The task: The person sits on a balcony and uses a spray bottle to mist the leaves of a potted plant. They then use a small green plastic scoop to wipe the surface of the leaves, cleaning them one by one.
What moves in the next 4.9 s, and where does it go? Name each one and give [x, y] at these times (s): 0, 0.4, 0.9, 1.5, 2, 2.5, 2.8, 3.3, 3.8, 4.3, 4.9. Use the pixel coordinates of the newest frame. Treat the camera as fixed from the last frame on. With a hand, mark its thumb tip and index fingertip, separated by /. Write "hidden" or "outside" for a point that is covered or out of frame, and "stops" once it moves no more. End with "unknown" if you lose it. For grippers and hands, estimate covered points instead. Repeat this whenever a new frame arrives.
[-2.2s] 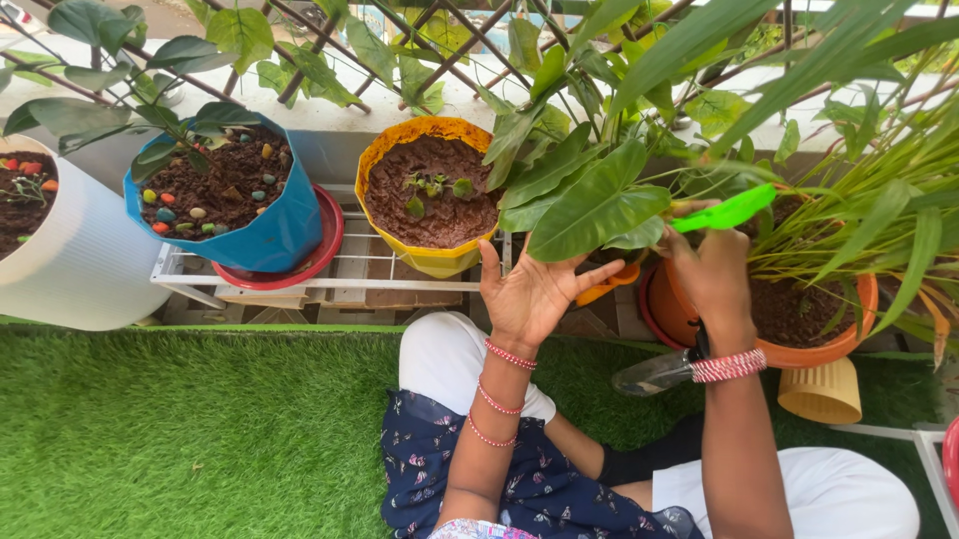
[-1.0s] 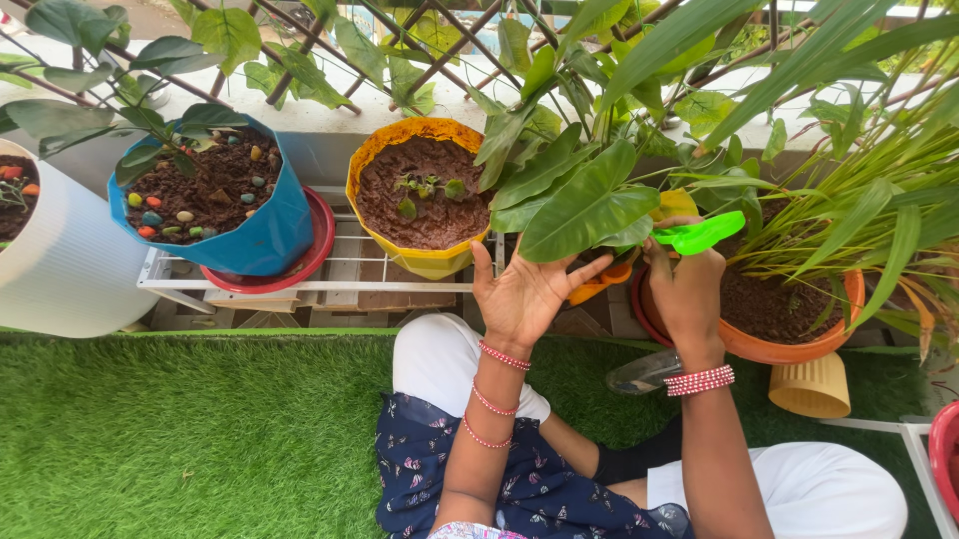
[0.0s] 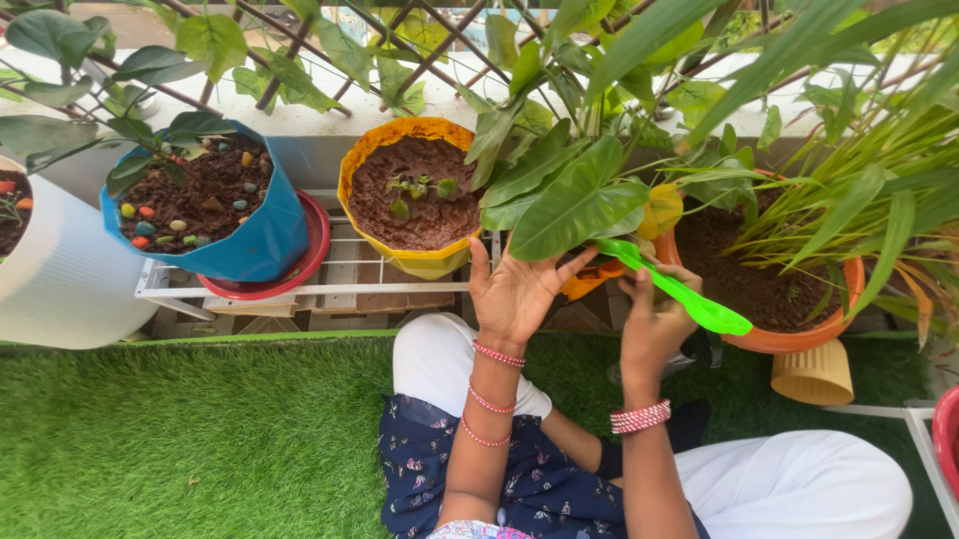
green plastic scoop: [670, 284] [663, 266] [657, 288] [670, 294] [658, 297] [644, 302] [651, 300] [646, 299] [643, 302] [657, 295] [644, 300]
right hand: [641, 268]/[654, 266] [630, 249]/[637, 253] [630, 267]/[635, 267] [649, 274]/[648, 275] [637, 274]/[638, 275] [617, 277]/[619, 279] [624, 275]/[628, 276] [619, 275]/[619, 278] [619, 278]/[622, 278] [632, 275]/[635, 275] [619, 277]/[622, 278]

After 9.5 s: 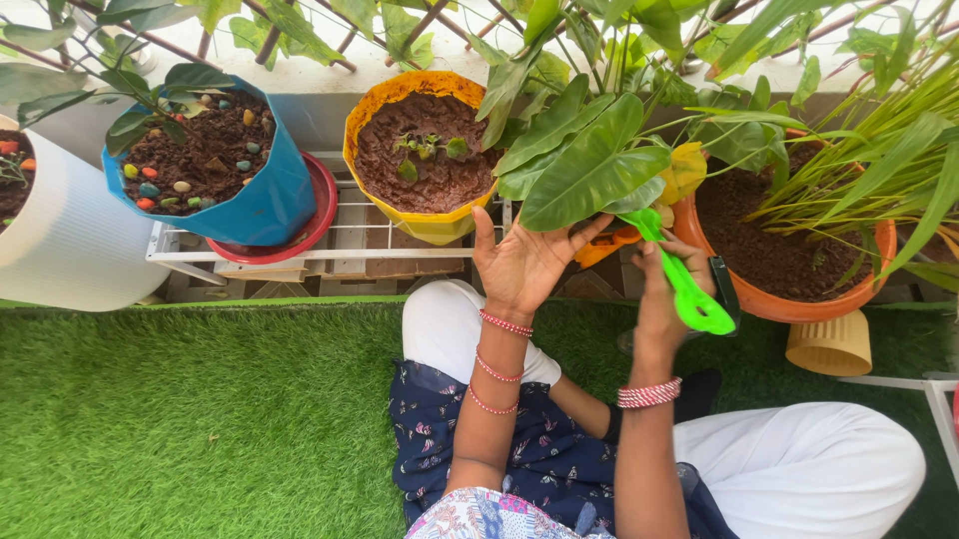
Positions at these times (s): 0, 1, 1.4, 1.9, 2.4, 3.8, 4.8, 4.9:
green plastic scoop: [674, 268] [667, 269] [661, 269] [673, 266] [662, 273] [690, 278] [704, 281] [703, 281]
left hand: [471, 207]/[562, 165] [473, 206]/[561, 165] [477, 203]/[564, 166] [480, 200]/[560, 162] [482, 198]/[557, 166] [560, 204]/[608, 207] [587, 210]/[640, 216] [587, 211]/[641, 216]
right hand: [651, 243]/[656, 243] [641, 244]/[646, 244] [627, 240]/[633, 240] [647, 242]/[654, 240] [626, 245]/[639, 241] [658, 246]/[667, 243] [669, 246]/[671, 246] [675, 245]/[675, 244]

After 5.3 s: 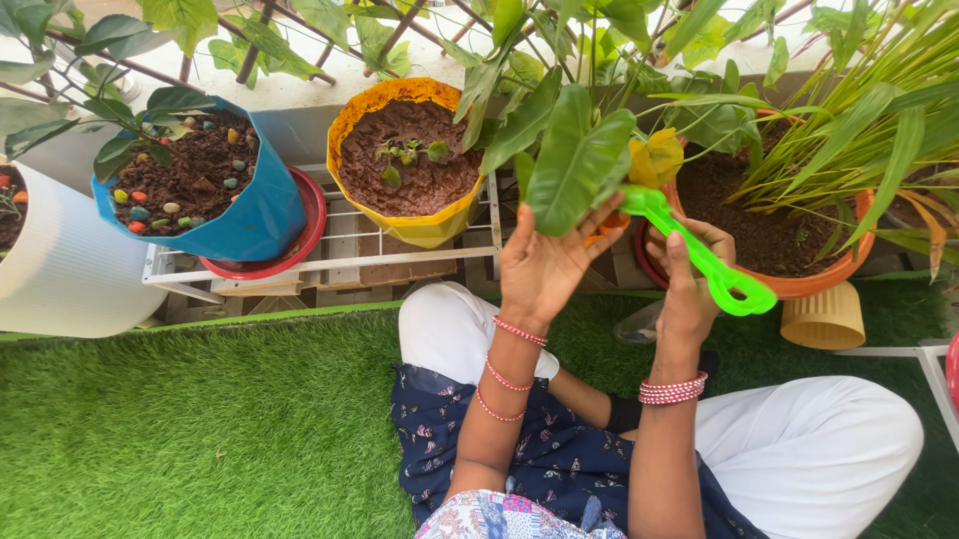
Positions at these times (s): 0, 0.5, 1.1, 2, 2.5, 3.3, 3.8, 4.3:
green plastic scoop: [694, 250] [669, 243] [683, 241] [679, 244] [670, 246] stops
left hand: [523, 204]/[572, 171] [493, 200]/[552, 168] [489, 200]/[548, 170] [483, 200]/[542, 173] [503, 206]/[539, 181] [504, 199]/[541, 180] stops
right hand: [676, 232]/[684, 224] [641, 228]/[658, 219] [655, 228]/[667, 219] [652, 230]/[665, 221] [643, 233]/[657, 224] stops

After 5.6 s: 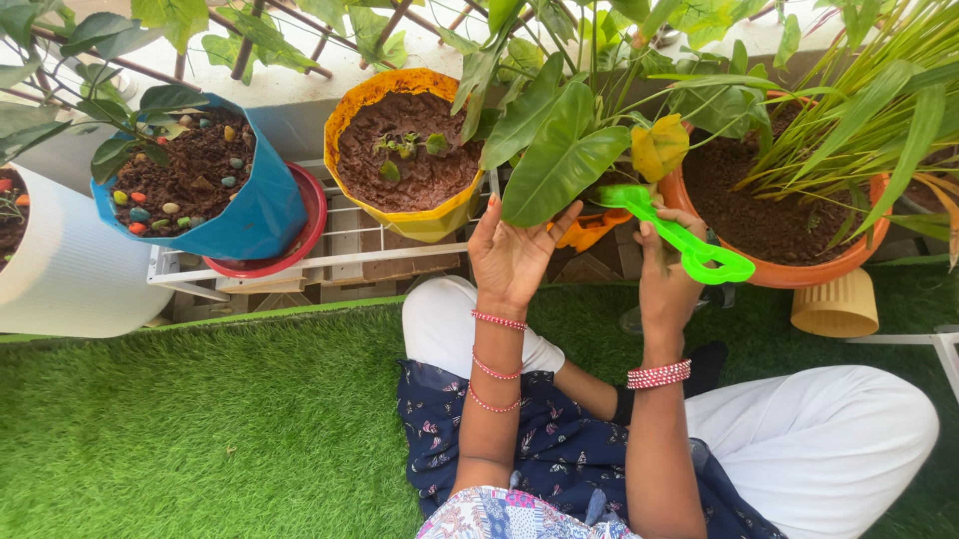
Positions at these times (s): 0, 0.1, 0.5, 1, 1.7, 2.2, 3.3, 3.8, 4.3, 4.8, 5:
green plastic scoop: [676, 235] [675, 235] [672, 236] [659, 237] [643, 237] [645, 236] [624, 223] [620, 221] [645, 232] [678, 229] [667, 232]
left hand: [491, 198]/[530, 172] [491, 200]/[528, 175] [498, 201]/[513, 186] [500, 199]/[528, 176] [499, 203]/[534, 177] [550, 195]/[548, 163] [541, 166]/[525, 142] [544, 170]/[530, 149] stops
right hand: [647, 223]/[662, 215] [646, 221]/[658, 211] [642, 224]/[654, 217] [625, 226]/[640, 220] [611, 222]/[625, 216] [611, 218]/[625, 213] [601, 214]/[607, 203] [590, 211]/[596, 199] [617, 224]/[631, 211] [650, 226]/[657, 216] [638, 226]/[646, 217]

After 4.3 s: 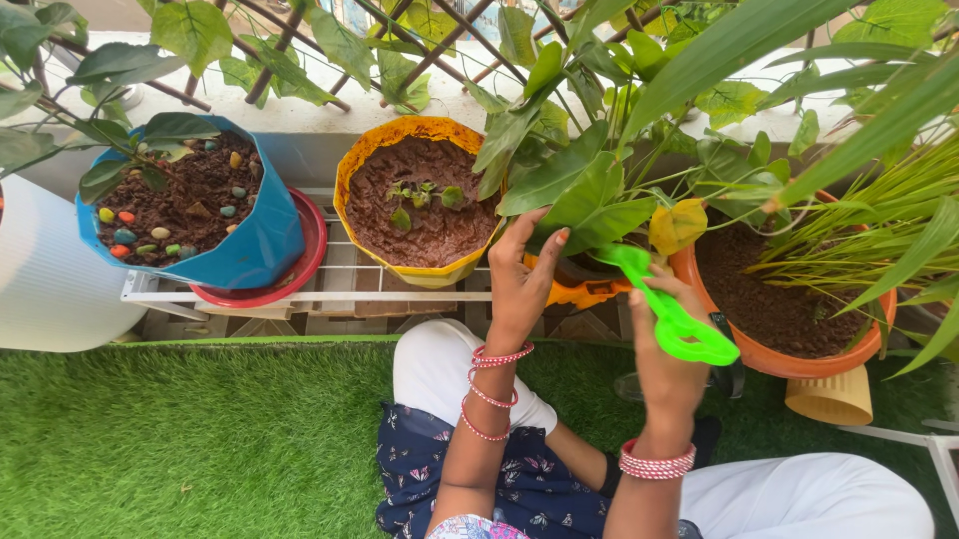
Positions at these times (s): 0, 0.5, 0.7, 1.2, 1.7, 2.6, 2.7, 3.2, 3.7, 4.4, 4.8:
green plastic scoop: [662, 304] [695, 304] [683, 304] [682, 310] [684, 310] [700, 308] [703, 307] [692, 307] [686, 308] [697, 308] [682, 306]
left hand: [564, 232]/[548, 208] [570, 234]/[555, 208] [572, 235]/[556, 209] [584, 236]/[571, 207] [579, 227]/[560, 197] [569, 242]/[565, 239] [563, 240]/[571, 231] [577, 243]/[576, 203] [578, 246]/[570, 202] [582, 250]/[572, 203] [589, 251]/[576, 201]
right hand: [635, 293]/[649, 281] [667, 297]/[675, 288] [654, 294]/[663, 287] [655, 296]/[666, 289] [657, 293]/[667, 286] [670, 289]/[682, 284] [672, 289]/[683, 284] [661, 289]/[673, 282] [658, 288]/[666, 281] [668, 292]/[679, 288] [663, 287]/[668, 284]

